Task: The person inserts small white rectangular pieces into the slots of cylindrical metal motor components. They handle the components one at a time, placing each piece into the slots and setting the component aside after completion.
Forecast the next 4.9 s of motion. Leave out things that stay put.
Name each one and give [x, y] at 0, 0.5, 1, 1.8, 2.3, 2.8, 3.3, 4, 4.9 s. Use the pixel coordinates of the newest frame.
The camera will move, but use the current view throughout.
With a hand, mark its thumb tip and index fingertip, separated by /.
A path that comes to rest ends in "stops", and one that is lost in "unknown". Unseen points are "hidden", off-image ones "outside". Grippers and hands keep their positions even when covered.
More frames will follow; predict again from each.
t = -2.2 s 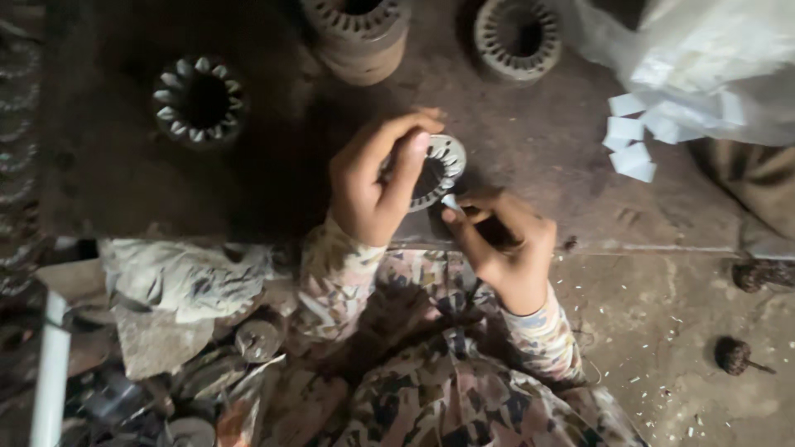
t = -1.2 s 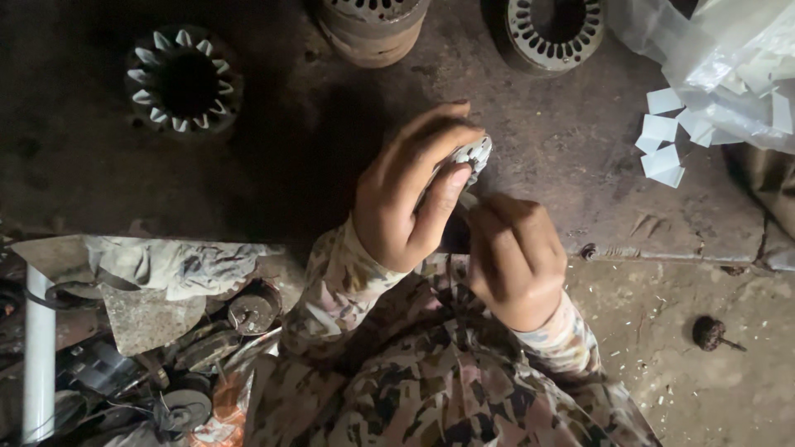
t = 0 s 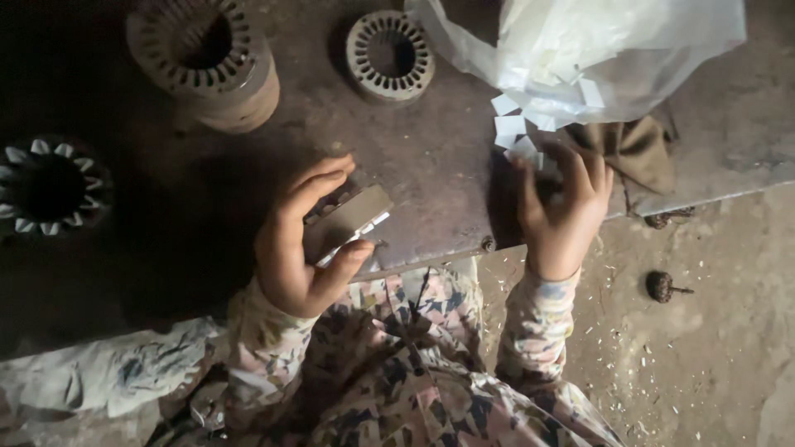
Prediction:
metal stator ring with white inserts: [347, 225] [351, 201] [351, 201] [351, 201] [351, 201] [351, 201] [351, 201] [340, 206] [334, 207]
small white rectangular piece: [522, 149] [544, 168] [519, 224] [486, 258] [466, 258] [391, 303] [393, 272] hidden hidden
left hand: [372, 242]/[337, 174] [344, 239]/[292, 179] [501, 274]/[484, 224] [472, 263]/[468, 246] [460, 273]/[443, 277] [386, 300]/[370, 306] [359, 285]/[333, 269] [324, 205]/[316, 176] [323, 206]/[310, 173]
right hand: [522, 160]/[543, 146] [556, 156]/[569, 146] [541, 231]/[546, 215] [500, 263]/[502, 248] [489, 262]/[488, 260] [410, 325]/[403, 305] [403, 284]/[407, 270] [364, 240]/[360, 226] [366, 247]/[358, 228]

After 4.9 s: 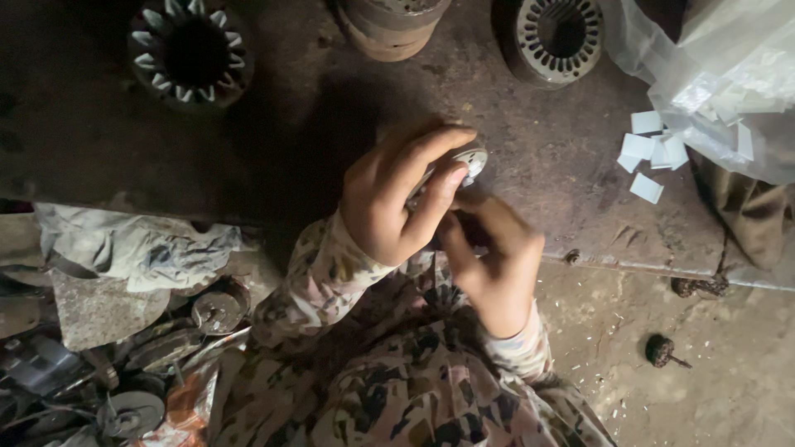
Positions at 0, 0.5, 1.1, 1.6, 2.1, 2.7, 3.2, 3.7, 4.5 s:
metal stator ring with white inserts: [447, 171] [453, 167] [447, 167] [451, 169] [447, 174] [452, 194] [447, 185] stops
small white rectangular piece: [646, 187] [646, 187] [646, 187] [646, 187] [646, 187] [638, 196] [568, 237] [496, 281] [455, 275]
left hand: [459, 166]/[466, 127] [462, 160]/[469, 128] [452, 153]/[459, 122] [456, 155]/[461, 129] [453, 163]/[461, 132] [487, 219]/[485, 149] [434, 292]/[439, 270] [485, 291]/[487, 270] [449, 289]/[432, 294]
right hand: [451, 223]/[452, 201] [454, 208]/[466, 196] [447, 220]/[449, 206] [448, 220]/[451, 203] [444, 211]/[459, 207] [636, 211]/[661, 194] [617, 274]/[627, 251] [510, 294]/[520, 277] [479, 282]/[477, 276]

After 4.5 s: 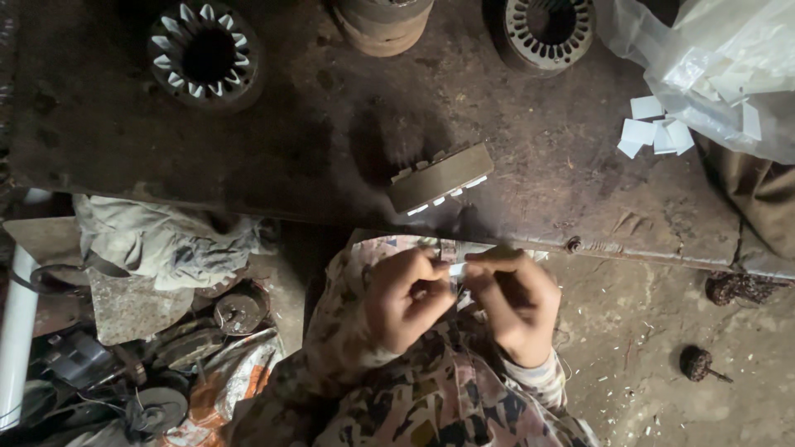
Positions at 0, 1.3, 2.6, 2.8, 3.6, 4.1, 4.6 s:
metal stator ring with white inserts: [440, 178] [408, 178] [417, 176] [417, 173] [389, 198] [173, 10] [175, 12]
small white rectangular piece: [456, 268] [416, 199] [429, 212] hidden hidden hidden hidden
left hand: [449, 280]/[431, 285] [408, 174]/[381, 136] [428, 188]/[410, 142] [429, 186]/[413, 140] [400, 250]/[371, 185] [230, 81]/[200, 45] [249, 85]/[211, 41]
right hand: [479, 273]/[476, 266] [444, 220]/[435, 203] [440, 214]/[458, 211] [438, 207]/[463, 203] [444, 213]/[460, 208] [441, 208]/[455, 205] [440, 211]/[453, 206]

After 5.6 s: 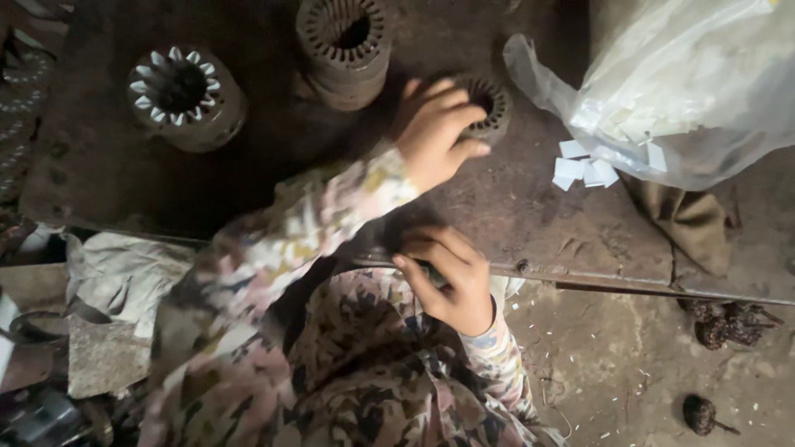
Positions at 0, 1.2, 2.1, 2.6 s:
metal stator ring with empty slots: [478, 109] [462, 191] [469, 205] [469, 205]
small white rectangular piece: [569, 168] [566, 251] [403, 272] [399, 272]
left hand: [487, 144]/[478, 118] [434, 211]/[428, 171] [387, 290]/[386, 269] [380, 289]/[377, 263]
right hand: [400, 259]/[409, 254] [564, 261]/[580, 248] outside outside

